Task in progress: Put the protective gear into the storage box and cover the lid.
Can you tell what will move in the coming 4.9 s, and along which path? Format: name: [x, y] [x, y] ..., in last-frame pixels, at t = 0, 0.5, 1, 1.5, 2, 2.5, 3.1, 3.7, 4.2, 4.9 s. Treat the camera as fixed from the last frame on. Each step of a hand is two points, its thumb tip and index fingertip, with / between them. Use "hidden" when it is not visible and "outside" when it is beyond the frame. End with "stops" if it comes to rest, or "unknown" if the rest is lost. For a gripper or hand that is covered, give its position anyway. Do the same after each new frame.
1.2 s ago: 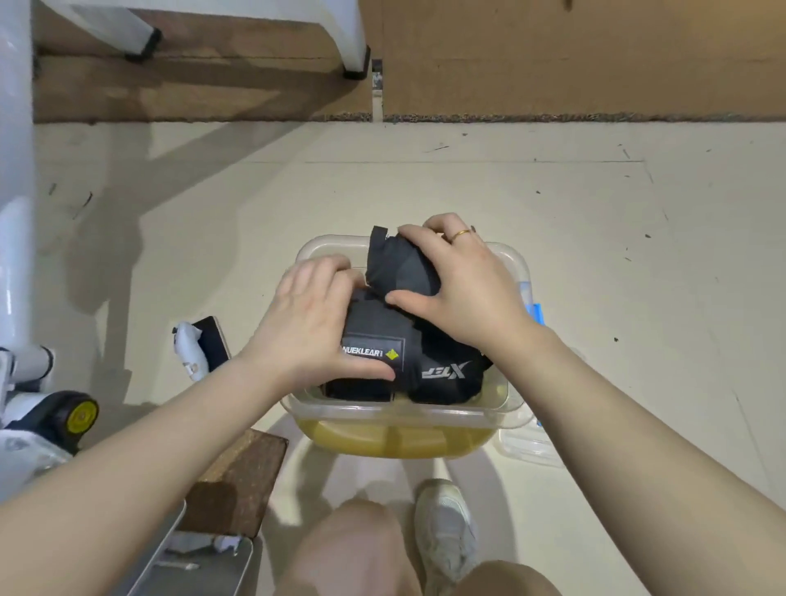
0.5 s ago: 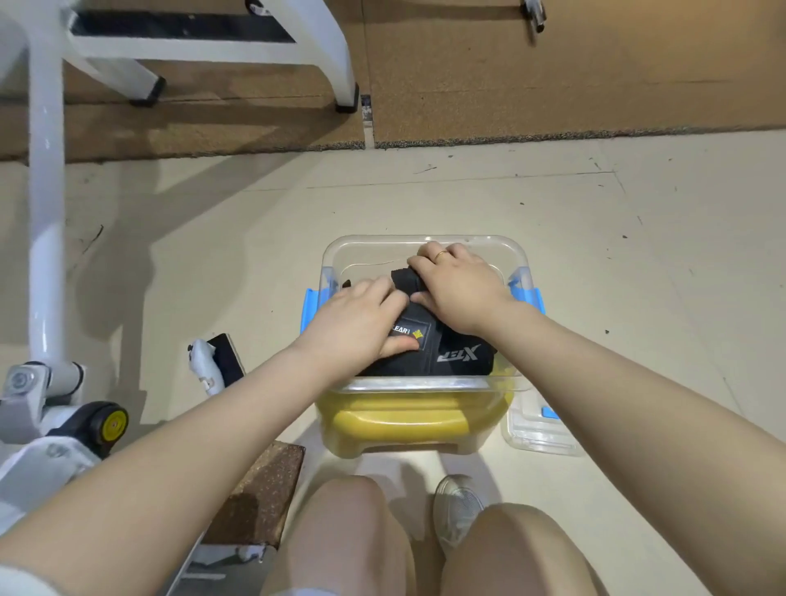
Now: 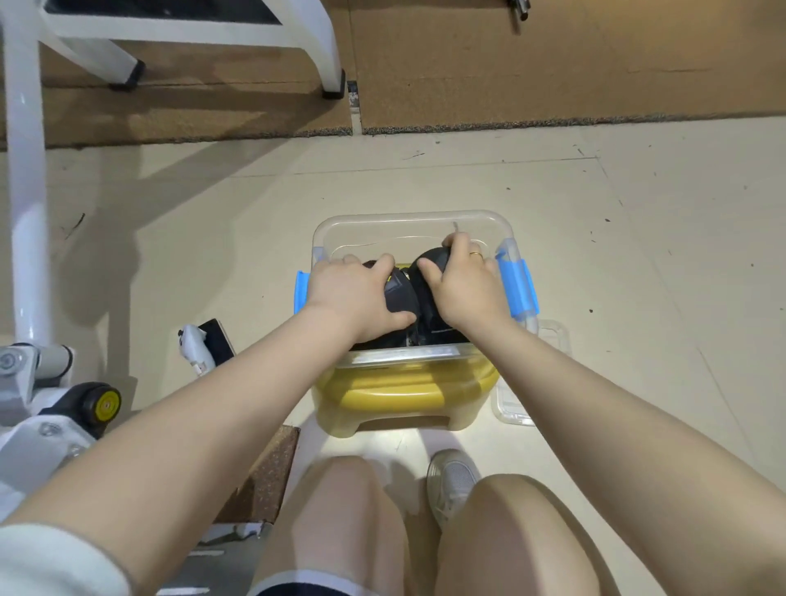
black wrist wrap with yellow-star label: [388, 295] [383, 308] [375, 321] [374, 315] [376, 286] [374, 282] [376, 271] [384, 284] [386, 266] [386, 266]
black rolled wrist wrap: [435, 270] [441, 275] [397, 281] [402, 246] [435, 247] [419, 245] [439, 276] [427, 281] [467, 269] [467, 269]
left hand: [414, 307]/[385, 258] [390, 339]/[392, 262] [361, 350]/[384, 270] [348, 344]/[369, 266] [372, 286]/[374, 241] [382, 234]/[368, 220] [399, 266]/[361, 232] [429, 321]/[399, 235] [494, 295]/[490, 212] [601, 312]/[596, 292]
right hand: [423, 257]/[448, 246] [437, 269]/[424, 259] [397, 284]/[391, 280] [403, 272]/[410, 221] [426, 260]/[435, 216] [406, 246]/[431, 211] [416, 266]/[443, 250] [409, 289]/[400, 230] [480, 258]/[481, 217] [581, 411]/[584, 409]

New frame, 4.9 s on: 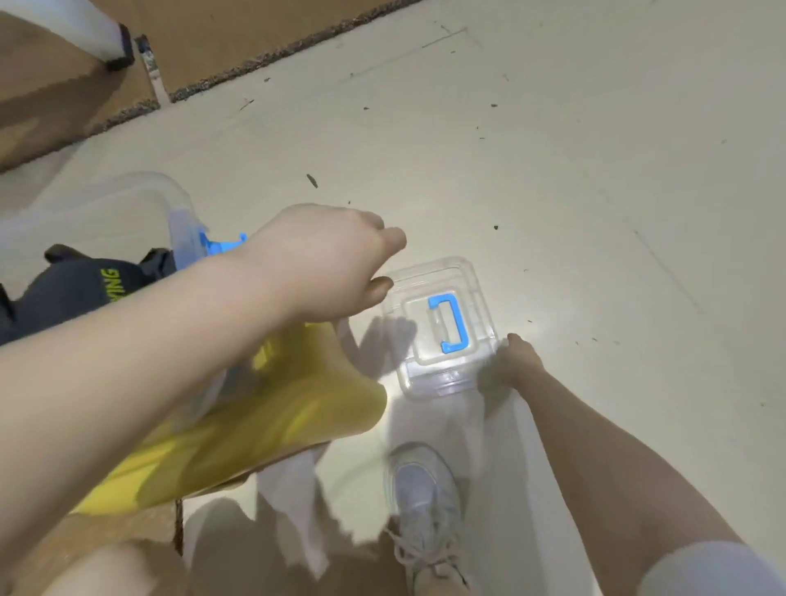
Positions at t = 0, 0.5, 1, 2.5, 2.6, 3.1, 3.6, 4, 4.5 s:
clear plastic lid with blue handle: [440, 327] [425, 327] [410, 190] [79, 326] [69, 328] [76, 313] [43, 319] stops
left hand: [402, 263]/[402, 230] [387, 270]/[387, 244] [238, 292]/[276, 280] outside outside [84, 350]/[12, 216] [82, 350]/[11, 218] [59, 320]/outside outside
right hand: [496, 362]/[502, 356] [469, 364]/[485, 348] [472, 216]/[449, 198] [107, 178]/[170, 182] [109, 181]/[171, 181] [95, 174]/[168, 120] [181, 236]/[205, 231] [77, 279]/[29, 179] outside

